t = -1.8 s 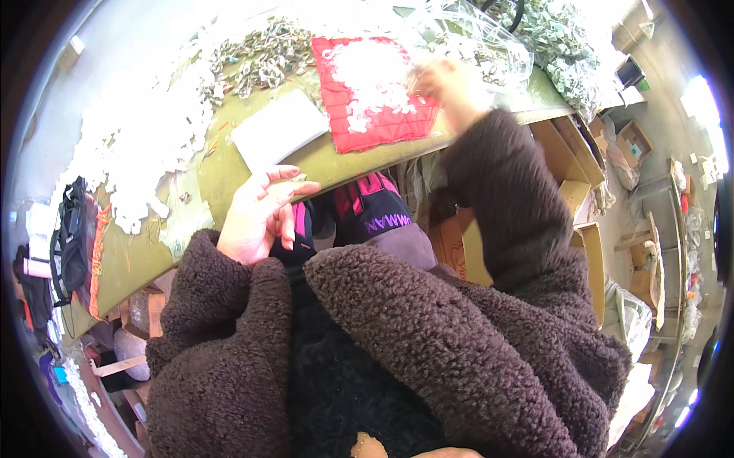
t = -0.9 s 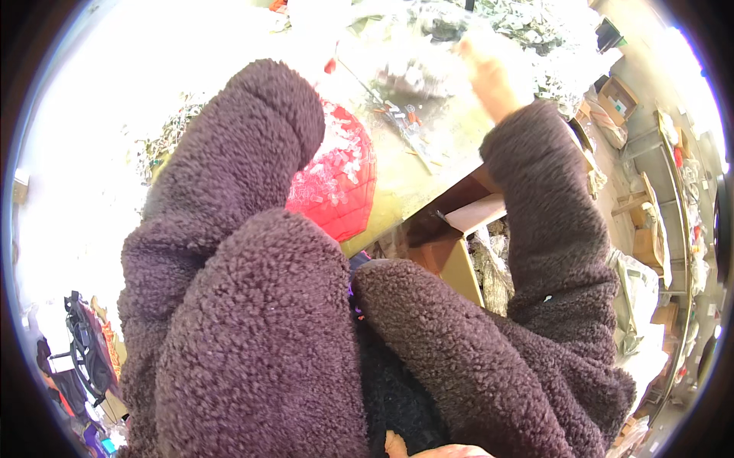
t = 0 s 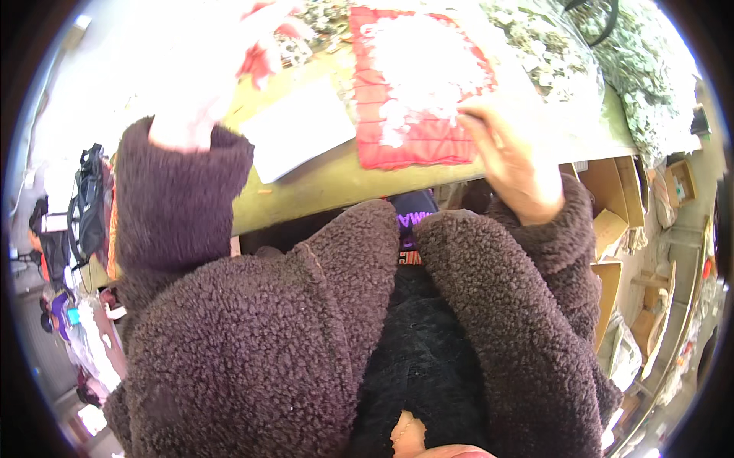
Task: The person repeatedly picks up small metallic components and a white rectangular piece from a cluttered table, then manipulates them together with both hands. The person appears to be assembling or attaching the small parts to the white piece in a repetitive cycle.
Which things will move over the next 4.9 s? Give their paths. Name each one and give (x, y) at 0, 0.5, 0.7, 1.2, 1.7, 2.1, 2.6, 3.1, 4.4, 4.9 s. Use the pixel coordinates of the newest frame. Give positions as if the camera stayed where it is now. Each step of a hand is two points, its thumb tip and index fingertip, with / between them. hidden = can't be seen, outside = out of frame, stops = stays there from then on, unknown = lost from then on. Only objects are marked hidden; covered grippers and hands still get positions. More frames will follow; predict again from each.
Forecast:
small keychain component with metal clasp: hidden hidden hidden hidden hidden hidden (305, 43) (289, 85) (245, 168) (245, 179)
left hand: (281, 21)/(292, 17) (254, 170)/(252, 146) (252, 171)/(246, 144) (232, 169)/(238, 146) (222, 179)/(223, 158) (234, 167)/(234, 150) (251, 168)/(253, 162) (243, 165)/(244, 155) (220, 181)/(226, 155) (227, 180)/(230, 166)
right hand: (468, 121)/(467, 110) (346, 125)/(345, 118) (352, 119)/(353, 105) (614, 297)/(612, 288) (564, 210)/(558, 202) (447, 120)/(440, 115) (300, 47)/(300, 37) (300, 60)/(293, 69) (260, 155)/(246, 144) (235, 181)/(239, 170)

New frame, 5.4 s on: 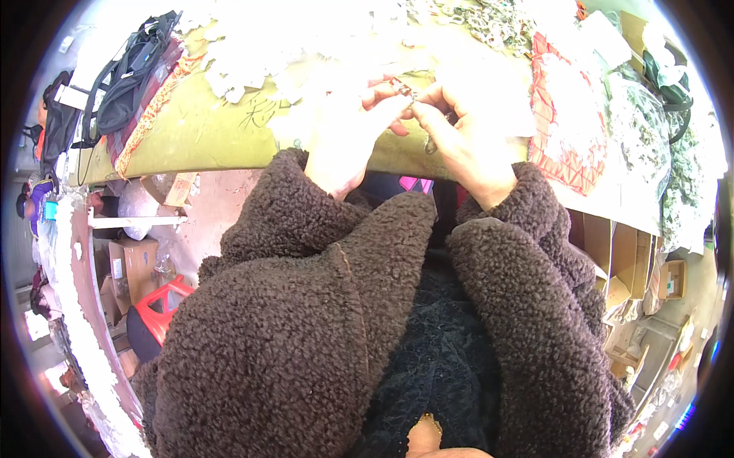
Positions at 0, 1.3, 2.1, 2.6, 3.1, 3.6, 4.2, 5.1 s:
small keychain component with metal clasp: (413, 103) (431, 134) (430, 129) (414, 152) (432, 156) (436, 161) (428, 163) (427, 168)
left hand: (403, 102)/(403, 82) (417, 135)/(420, 130) (289, 89)/(294, 80) (414, 166)/(418, 136) (418, 167)/(428, 153) (430, 175)/(441, 161) (418, 155)/(426, 159) (422, 157)/(431, 158)
right hand: (419, 110)/(420, 105) (434, 144)/(432, 128) (442, 131)/(434, 127) (432, 147)/(421, 137) (444, 159)/(437, 147) (447, 162)/(440, 150) (435, 172)/(430, 165) (446, 167)/(447, 159)

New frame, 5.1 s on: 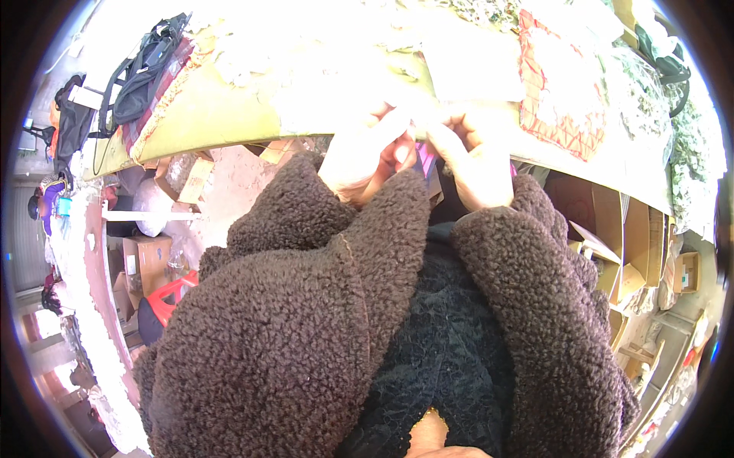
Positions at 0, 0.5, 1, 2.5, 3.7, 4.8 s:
small keychain component with metal clasp: (415, 128) (420, 135) (421, 135) (420, 148) (424, 141) (411, 129)
left hand: (406, 114)/(417, 117) (423, 142)/(435, 122) (384, 105)/(393, 95) (399, 101)/(416, 103) (415, 125)/(429, 127) (399, 115)/(416, 118)
right hand: (434, 127)/(437, 122) (421, 136)/(425, 111) (470, 95)/(469, 84) (466, 91)/(467, 82) (438, 114)/(438, 111) (417, 134)/(412, 123)

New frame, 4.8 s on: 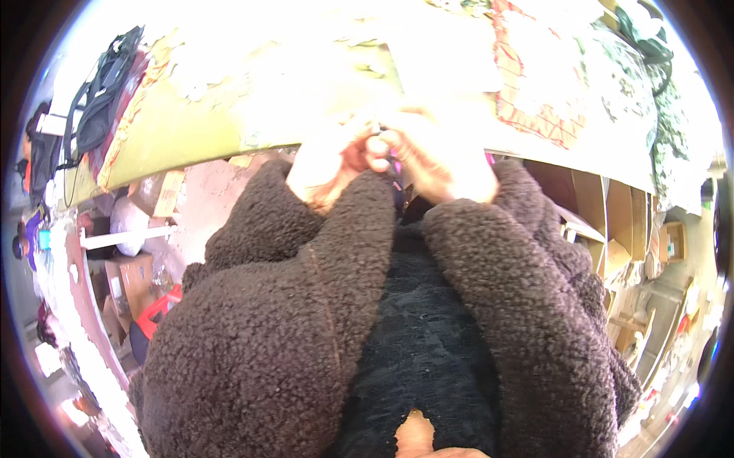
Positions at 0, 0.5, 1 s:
small keychain component with metal clasp: (380, 132) (398, 174) (402, 135)
small white rectangular casing: (376, 125) (396, 155) (402, 129)
left hand: (366, 118)/(384, 118) (390, 142)/(404, 144) (391, 122)/(406, 119)
right hand: (387, 138)/(380, 124) (407, 130)/(399, 115) (411, 136)/(400, 124)

